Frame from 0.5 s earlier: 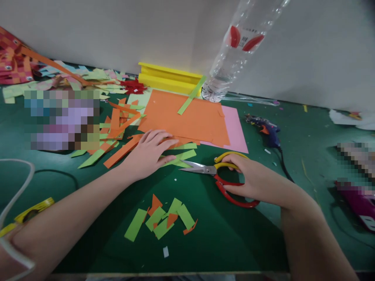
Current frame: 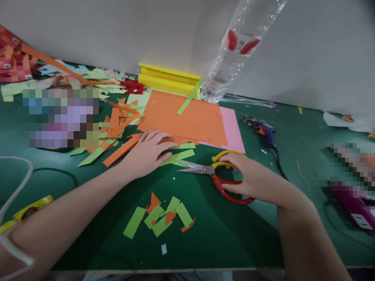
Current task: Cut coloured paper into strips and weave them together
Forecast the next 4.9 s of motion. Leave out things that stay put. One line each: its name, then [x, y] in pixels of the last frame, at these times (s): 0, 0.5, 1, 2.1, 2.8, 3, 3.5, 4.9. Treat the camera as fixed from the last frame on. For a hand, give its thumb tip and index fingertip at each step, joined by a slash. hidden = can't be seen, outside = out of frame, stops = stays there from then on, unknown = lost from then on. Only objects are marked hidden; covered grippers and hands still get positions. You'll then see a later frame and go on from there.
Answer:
scissors with red and yellow handles: [212, 170] [211, 171] [213, 169] [208, 168] [207, 164] [207, 164] [205, 164] [198, 169]
left hand: [170, 152]/[175, 146] [169, 152]/[175, 147] [169, 152]/[175, 143] [171, 158]/[181, 159] stops
right hand: [220, 182]/[215, 165] [218, 184]/[213, 166] [220, 182]/[215, 165] [216, 180]/[208, 160] [216, 171]/[209, 155] [217, 171]/[208, 155] [214, 172]/[207, 157] [207, 178]/[201, 161]

